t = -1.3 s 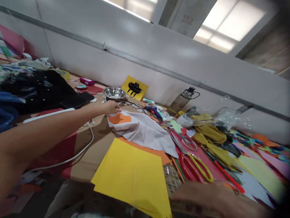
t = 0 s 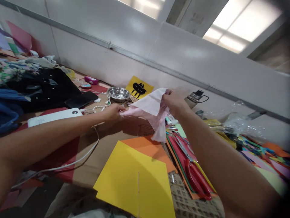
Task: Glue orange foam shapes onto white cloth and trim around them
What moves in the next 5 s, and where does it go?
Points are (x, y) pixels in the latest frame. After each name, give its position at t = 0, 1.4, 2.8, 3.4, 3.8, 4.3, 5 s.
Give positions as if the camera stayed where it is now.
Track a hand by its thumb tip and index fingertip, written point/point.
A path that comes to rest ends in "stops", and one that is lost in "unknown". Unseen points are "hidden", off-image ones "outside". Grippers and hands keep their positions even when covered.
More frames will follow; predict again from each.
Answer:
white cloth: (150, 109) (148, 131) (146, 122) (145, 132) stops
blue hot glue gun: (158, 113) (158, 113) (158, 113) (158, 113) (157, 111) (155, 116) (152, 125)
left hand: (126, 116)/(126, 114) (130, 135)/(132, 123) (127, 130)/(130, 121) (127, 129)/(129, 122) (127, 127)/(129, 122) unknown
right hand: (162, 97)/(158, 91) (144, 146)/(139, 143) (135, 129)/(132, 128) (161, 116)/(161, 112) (160, 116)/(162, 116) unknown

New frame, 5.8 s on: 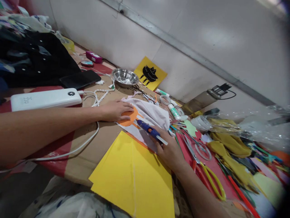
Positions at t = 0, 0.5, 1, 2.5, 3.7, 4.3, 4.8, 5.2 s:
blue hot glue gun: (150, 131) (148, 132) (144, 133) (143, 134) (146, 136) (170, 124) (164, 122) (163, 119)
left hand: (130, 119)/(134, 113) (130, 119)/(134, 113) (130, 119)/(134, 113) (131, 120)/(135, 119) (131, 123)/(137, 119) (132, 123)/(136, 120) (133, 117)/(131, 119) (130, 119)/(131, 119)
right hand: (153, 139)/(148, 128) (153, 141)/(148, 128) (151, 141)/(146, 129) (151, 143)/(147, 131) (154, 146)/(149, 133) (163, 133)/(165, 133) (163, 129)/(165, 131) (165, 123)/(163, 127)

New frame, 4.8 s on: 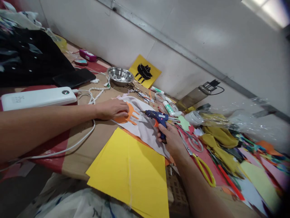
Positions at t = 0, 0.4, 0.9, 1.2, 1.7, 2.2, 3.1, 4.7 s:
blue hot glue gun: (158, 117) (157, 115) (162, 109) (151, 111) (148, 110) (150, 110) (152, 112) (158, 105)
right hand: (157, 124)/(159, 126) (159, 119)/(158, 123) (163, 112)/(160, 117) (156, 115)/(152, 115) (152, 113)/(151, 117) (154, 113)/(154, 118) (156, 114)/(156, 118) (160, 107)/(160, 109)

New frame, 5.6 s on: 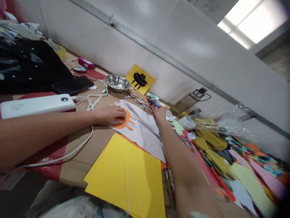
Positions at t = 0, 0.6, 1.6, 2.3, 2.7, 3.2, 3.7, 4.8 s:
white cloth: (142, 127) (142, 127) (142, 127) (142, 127) (134, 125) (143, 123) stops
right hand: (154, 104)/(157, 104) (140, 117)/(139, 110) (142, 131)/(137, 119) (132, 129)/(131, 131) (132, 121)/(131, 122) (127, 133)/(123, 126) (125, 134)/(122, 126) (156, 105)/(158, 105)

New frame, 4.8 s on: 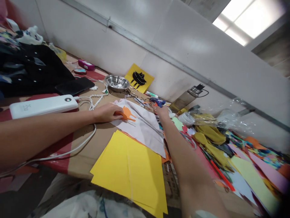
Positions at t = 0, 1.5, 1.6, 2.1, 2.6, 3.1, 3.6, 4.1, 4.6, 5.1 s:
white cloth: (142, 126) (134, 125) (134, 125) (132, 124) (132, 124) (132, 126) (132, 125) (130, 124) stops
blue hot glue gun: (158, 102) (141, 121) (140, 121) (135, 118) (137, 118) (141, 120) (137, 118) (133, 117) stops
left hand: (122, 117)/(124, 118) (123, 113)/(121, 114) (123, 114)/(121, 114) (124, 114)/(120, 115) (125, 114)/(121, 115) (124, 114)/(121, 115) (124, 114)/(121, 115) (124, 113)/(121, 114) stops
right hand: (155, 103)/(157, 103) (140, 130)/(140, 127) (139, 130)/(139, 126) (133, 127)/(132, 122) (136, 129)/(135, 122) (141, 129)/(142, 125) (136, 128)/(137, 124) (133, 127)/(132, 119) (133, 128)/(132, 120) (132, 129)/(131, 122)

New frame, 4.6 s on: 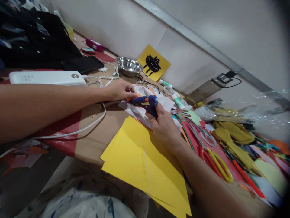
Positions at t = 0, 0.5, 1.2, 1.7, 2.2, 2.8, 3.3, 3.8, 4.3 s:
blue hot glue gun: (147, 102) (147, 103) (151, 105) (157, 107) (152, 104) (149, 103) (148, 103) (151, 103) (148, 102)
right hand: (148, 113)/(147, 105) (147, 114)/(146, 108) (151, 115)/(152, 111) (157, 117)/(156, 114) (153, 116)/(152, 109) (149, 113)/(148, 109) (149, 114)/(147, 107) (151, 113)/(150, 109) (148, 113)/(146, 105)

